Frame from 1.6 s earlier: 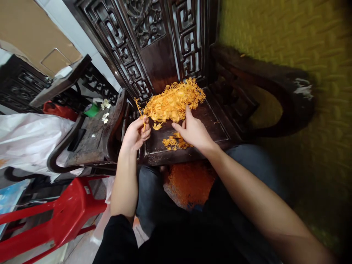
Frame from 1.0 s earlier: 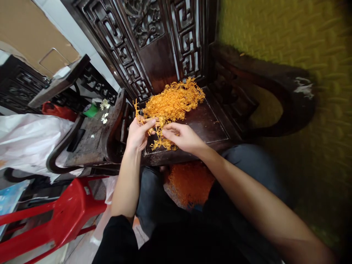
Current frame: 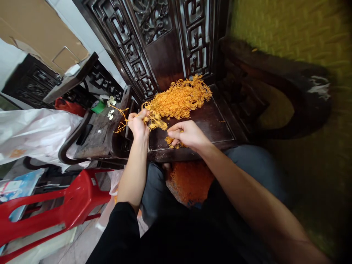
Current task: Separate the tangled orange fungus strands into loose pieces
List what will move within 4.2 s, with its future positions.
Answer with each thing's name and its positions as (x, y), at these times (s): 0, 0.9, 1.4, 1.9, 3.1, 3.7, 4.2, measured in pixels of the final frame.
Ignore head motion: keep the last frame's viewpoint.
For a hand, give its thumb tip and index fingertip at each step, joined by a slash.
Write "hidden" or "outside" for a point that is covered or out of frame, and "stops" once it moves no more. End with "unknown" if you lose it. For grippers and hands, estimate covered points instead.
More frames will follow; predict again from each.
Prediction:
orange branched sprig: (146, 120) (145, 118) (139, 117) (132, 119) (134, 119) (150, 123) (163, 127)
left hand: (142, 108)/(133, 115) (147, 108)/(138, 116) (141, 109)/(133, 115) (138, 111)/(131, 118) (148, 115)/(140, 118) (160, 117)/(160, 118) unknown
right hand: (168, 136)/(167, 136) (160, 120)/(160, 131) (167, 133)/(164, 129) (215, 100)/(207, 111) unknown

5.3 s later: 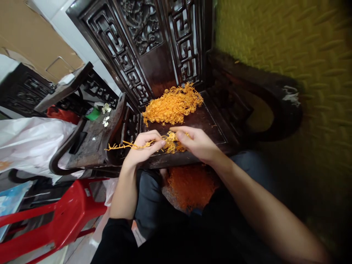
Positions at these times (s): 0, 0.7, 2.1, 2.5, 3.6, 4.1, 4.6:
orange branched sprig: (150, 143) (140, 146) (171, 142) (132, 125) (171, 147) (164, 136) (159, 134)
left hand: (167, 143)/(163, 150) (166, 144)/(160, 153) (173, 140)/(171, 140) (141, 117)/(136, 120) (178, 127)/(174, 129) (162, 119)/(159, 126) (160, 120)/(157, 126)

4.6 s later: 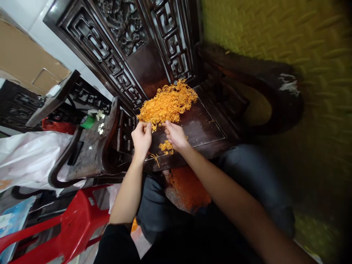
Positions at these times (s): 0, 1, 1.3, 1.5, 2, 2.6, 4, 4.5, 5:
orange branched sprig: (153, 138) (155, 146) (150, 149) (150, 148) (161, 158) hidden hidden hidden hidden
orange branched sprig with many florets: hidden hidden hidden hidden hidden hidden hidden (181, 79) (134, 19)
left hand: (152, 123)/(151, 130) (157, 129)/(156, 134) (149, 131)/(146, 140) (150, 132)/(150, 139) (171, 153)/(165, 160) (197, 197)/(198, 197) (170, 136)/(172, 127) (174, 115)/(170, 105) unknown
right hand: (163, 120)/(162, 125) (154, 125)/(158, 132) (181, 111)/(181, 119) (165, 121)/(164, 121) (181, 108)/(185, 116) (175, 147)/(168, 138) unknown

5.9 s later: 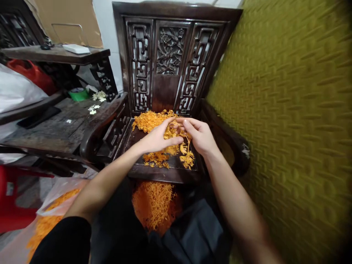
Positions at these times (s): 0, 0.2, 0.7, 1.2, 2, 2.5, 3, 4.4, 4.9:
orange branched sprig with many florets: (180, 142) (177, 144) (165, 134) (170, 137) (144, 132) (150, 127) (155, 131) (158, 132) (165, 140)
left hand: (182, 141)/(178, 118) (180, 134)/(179, 126) (159, 121)/(156, 127) (159, 133)/(156, 133) (139, 132)/(136, 135) (142, 129)/(139, 133) (150, 127)/(146, 134) (154, 135)/(151, 141) (158, 142)/(155, 147)
right hand: (184, 121)/(176, 120) (181, 124)/(174, 119) (171, 140)/(167, 134) (182, 128)/(178, 132) (184, 132)/(184, 134) (169, 133)/(159, 138) (166, 131)/(163, 136) (167, 131)/(165, 135) unknown

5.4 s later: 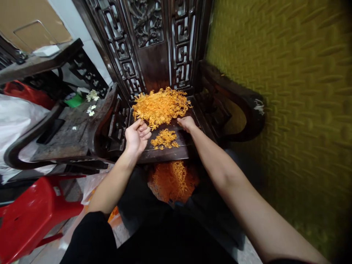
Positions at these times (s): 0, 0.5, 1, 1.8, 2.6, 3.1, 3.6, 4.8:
orange branched sprig with many florets: (150, 114) (151, 112) (153, 118) (150, 113) (156, 117) (159, 111) (144, 111) (140, 110)
left hand: (143, 119)/(141, 125) (141, 121)/(138, 125) (146, 122)/(142, 126) (139, 119)/(136, 124) (149, 123)/(144, 127) (151, 117)/(146, 122) (138, 119)/(133, 125) (135, 117)/(130, 123)

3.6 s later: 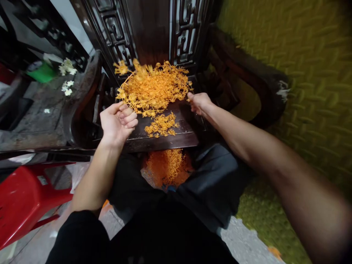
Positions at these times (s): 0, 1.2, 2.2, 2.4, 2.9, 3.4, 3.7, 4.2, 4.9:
orange branched sprig with many florets: (134, 89) (127, 89) (139, 99) (132, 90) (105, 67) (129, 84) (119, 74) (118, 79) (117, 91)
left hand: (125, 101)/(119, 110) (121, 98)/(115, 106) (118, 97)/(111, 105) (119, 92)/(112, 100) (102, 84)/(97, 94) (118, 93)/(113, 101) (109, 90)/(106, 103) (106, 95)/(101, 108) (113, 98)/(110, 112)
right hand: (177, 87)/(185, 96) (155, 102)/(146, 108) (155, 103)/(170, 110) (158, 102)/(173, 109) (176, 92)/(178, 100) (159, 100)/(158, 108) (174, 70)/(153, 92) (164, 93)/(161, 88) (152, 95)/(147, 101)

